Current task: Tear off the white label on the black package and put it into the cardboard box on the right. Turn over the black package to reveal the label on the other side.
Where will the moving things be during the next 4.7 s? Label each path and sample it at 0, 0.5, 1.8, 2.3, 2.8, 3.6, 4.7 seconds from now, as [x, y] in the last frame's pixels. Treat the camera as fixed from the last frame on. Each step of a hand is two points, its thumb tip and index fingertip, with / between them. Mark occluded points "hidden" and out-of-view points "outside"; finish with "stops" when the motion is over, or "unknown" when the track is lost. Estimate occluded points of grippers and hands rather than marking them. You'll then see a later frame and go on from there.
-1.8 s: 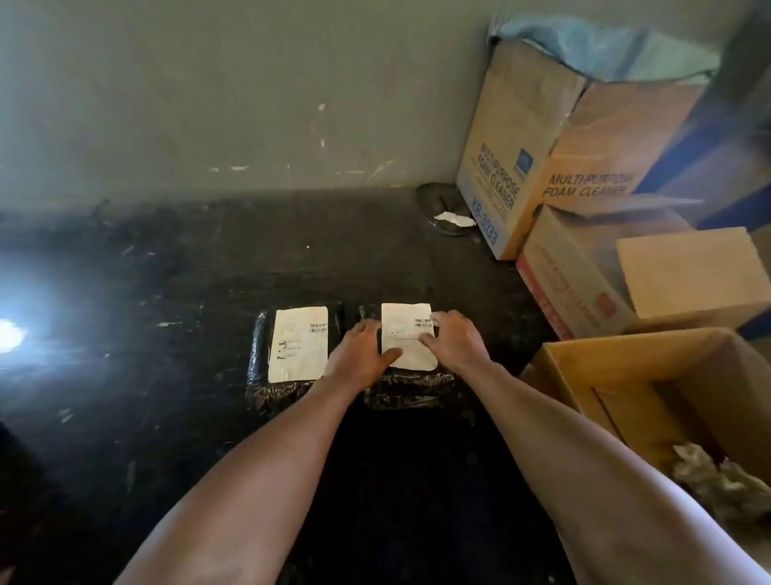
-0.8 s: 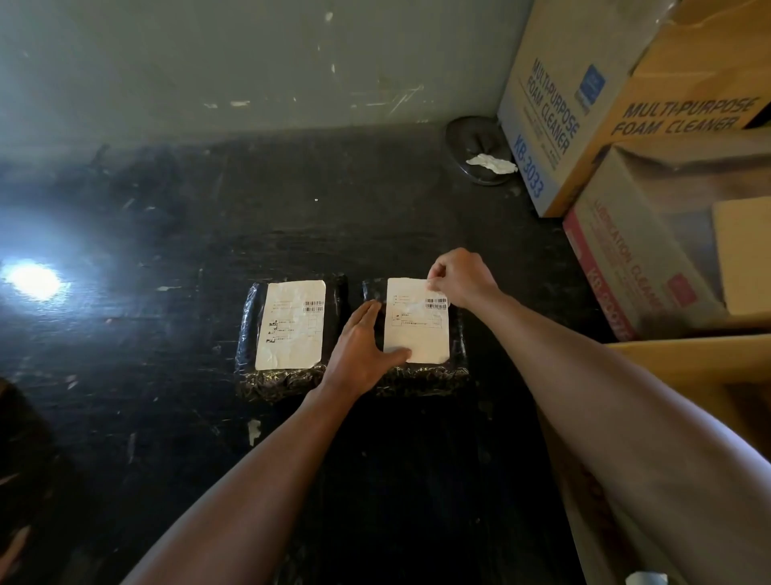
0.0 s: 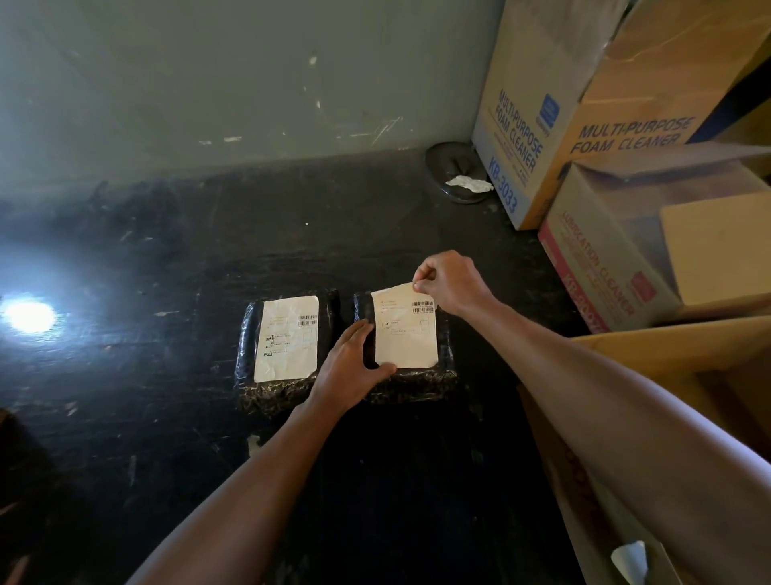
white shipping label: [405, 326] [407, 322] [523, 311] [686, 364] [659, 433] [676, 479] [676, 479]
left hand: [394, 364]/[366, 318] [397, 368]/[371, 321] [464, 351]/[438, 301] [653, 424]/[623, 350] [659, 459]/[627, 377] [620, 423]/[593, 345] [398, 350]/[362, 318]
right hand: [417, 285]/[416, 284] [425, 282]/[423, 278] [567, 284]/[570, 285] outside [748, 437]/[752, 448] [691, 431]/[745, 416] [417, 341]/[452, 307]

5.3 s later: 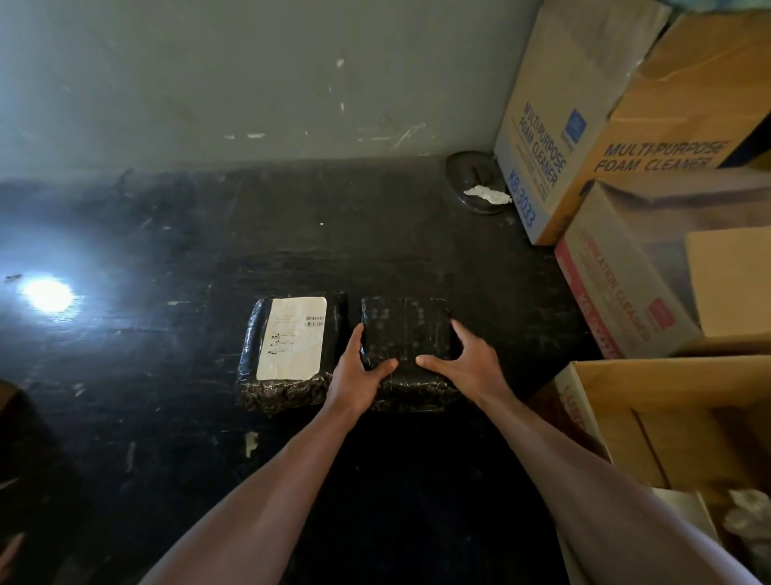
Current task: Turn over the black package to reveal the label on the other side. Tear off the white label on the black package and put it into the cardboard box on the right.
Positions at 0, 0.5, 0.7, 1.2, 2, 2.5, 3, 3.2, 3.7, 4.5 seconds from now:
black wrapped package: [406, 343] [406, 367] [404, 416] [404, 487] [409, 523] stops
left hand: [397, 361]/[360, 323] [397, 407]/[367, 356] [389, 462]/[354, 402] [388, 553]/[364, 486] [386, 433]/[355, 386] [397, 379]/[376, 348] [402, 375]/[366, 340] [402, 375]/[367, 339] [402, 376]/[366, 340] [398, 384]/[373, 347]
right hand: [417, 358]/[452, 321] [414, 401]/[464, 350] [408, 462]/[460, 396] [411, 548]/[461, 482] [435, 421]/[462, 384] [423, 355]/[435, 324] [419, 328]/[419, 319] [419, 326]/[417, 323] [418, 318]/[416, 319] [416, 320]/[418, 320]

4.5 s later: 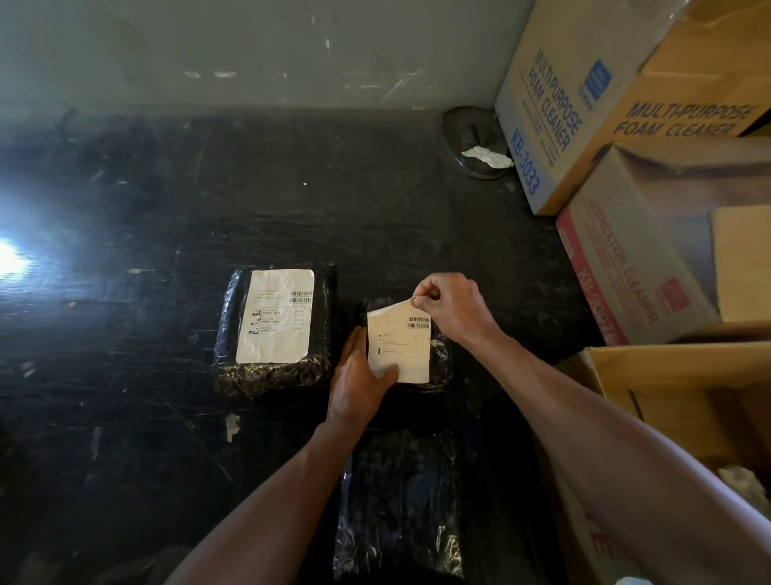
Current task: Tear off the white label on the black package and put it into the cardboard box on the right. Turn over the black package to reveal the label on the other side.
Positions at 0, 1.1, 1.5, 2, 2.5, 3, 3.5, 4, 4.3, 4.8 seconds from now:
white shipping label: [399, 343] [411, 345] [449, 303] [556, 298] [695, 394] [625, 473] stops
left hand: [394, 367]/[366, 326] [398, 383]/[378, 329] [398, 382]/[374, 332] [470, 372]/[447, 315] [697, 487]/[655, 372] [693, 515]/[649, 401] [670, 487]/[630, 376] [491, 380]/[440, 316] [417, 375]/[385, 342] [405, 376]/[362, 338]
right hand: [415, 298]/[417, 298] [435, 308]/[434, 308] [484, 265]/[485, 261] [634, 279]/[634, 276] outside [721, 483]/[728, 488] [743, 495]/outside [609, 388]/[647, 356] [499, 354]/[537, 322] [434, 353]/[463, 329]

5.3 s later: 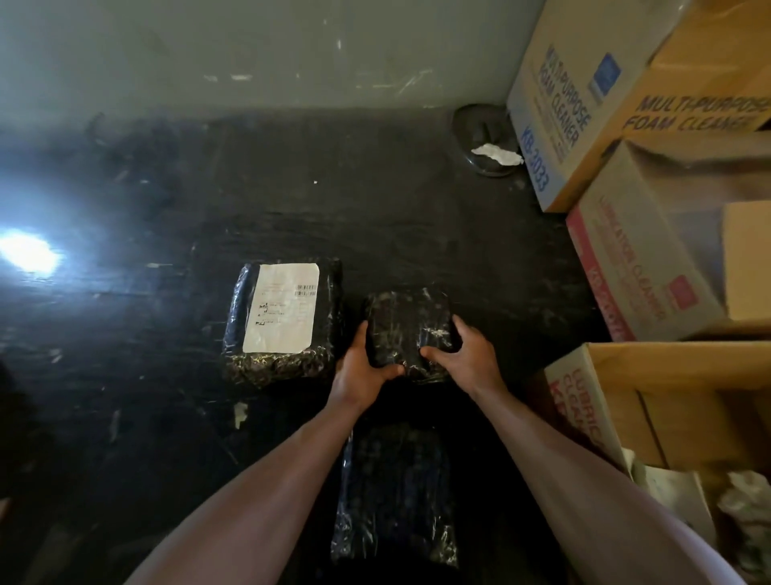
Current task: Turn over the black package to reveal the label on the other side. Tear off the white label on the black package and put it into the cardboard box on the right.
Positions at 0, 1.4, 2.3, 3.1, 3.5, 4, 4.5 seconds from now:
small black wrapped package: [410, 332] [395, 474] [392, 464] stops
white shipping label: [282, 308] [282, 308] [282, 308] [281, 309] [265, 311] [257, 317] [258, 259]
left hand: [404, 370]/[360, 323] [365, 525]/[316, 440] [251, 339]/[218, 291] [281, 327]/[243, 283] [276, 333]/[243, 286] [266, 361]/[250, 298] [267, 364]/[249, 306]
right hand: [418, 350]/[457, 318] [427, 498]/[467, 438] [281, 294]/[302, 255] [296, 265]/[290, 270] [283, 261]/[282, 266] [278, 260]/[275, 266] [293, 215]/[292, 217]

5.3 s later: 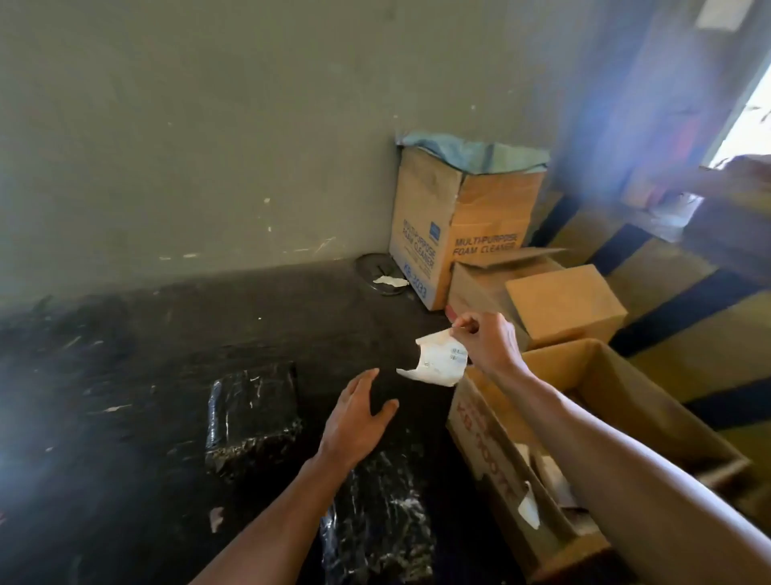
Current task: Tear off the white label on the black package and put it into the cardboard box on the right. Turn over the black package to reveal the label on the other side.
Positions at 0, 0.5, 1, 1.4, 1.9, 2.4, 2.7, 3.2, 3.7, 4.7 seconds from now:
white shipping label: [437, 359] [555, 411] [560, 438] [574, 456] hidden hidden hidden hidden hidden hidden
black wrapped package: [253, 416] [253, 416] [253, 416] [253, 416] [253, 416] [264, 409] [264, 410] [264, 421] [247, 521] [259, 576]
left hand: [395, 397]/[373, 366] [547, 432]/[505, 383] [548, 447]/[503, 394] [547, 450]/[502, 397] [441, 413]/[405, 379] [236, 431]/[207, 419] [230, 427]/[209, 411] [234, 443]/[217, 420] [212, 576]/[189, 533] [212, 520]/[184, 489]
right hand: [457, 332]/[453, 334] [575, 380]/[574, 387] [561, 412]/[564, 416] [565, 418]/[571, 416] [500, 387]/[510, 368] [312, 386]/[331, 368] [272, 407]/[300, 384] [266, 434]/[299, 407] [255, 559]/[285, 525] [258, 499]/[281, 457]

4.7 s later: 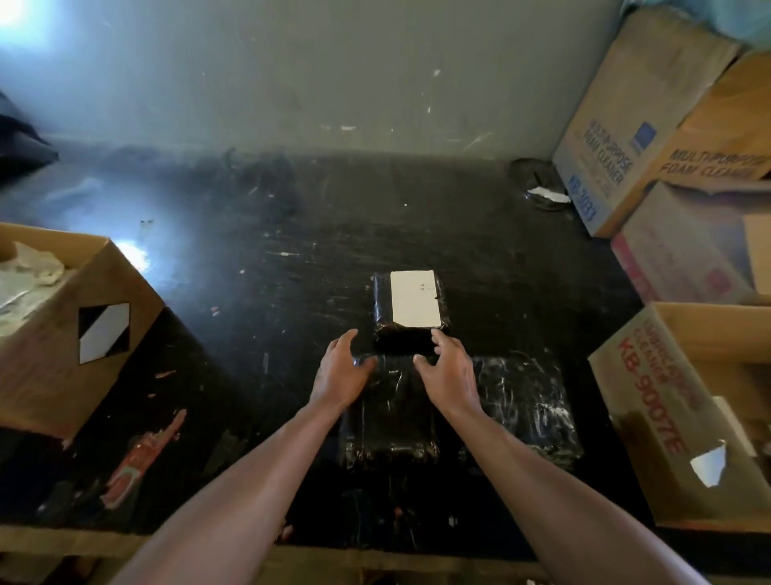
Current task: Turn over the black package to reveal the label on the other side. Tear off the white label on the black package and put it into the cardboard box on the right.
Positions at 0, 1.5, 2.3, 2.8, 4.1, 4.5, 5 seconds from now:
white shipping label: [416, 298] [414, 294] [416, 287] [428, 259] outside outside [769, 454]
left hand: [376, 357]/[352, 327] [407, 306]/[379, 278] [398, 329]/[389, 287] [396, 328]/[389, 289] [743, 385]/[703, 323] [751, 403]/[703, 334] [726, 380]/[674, 313]
right hand: [417, 354]/[437, 327] [423, 269]/[422, 268] [431, 261]/[433, 262] [453, 233]/[452, 234] outside outside outside

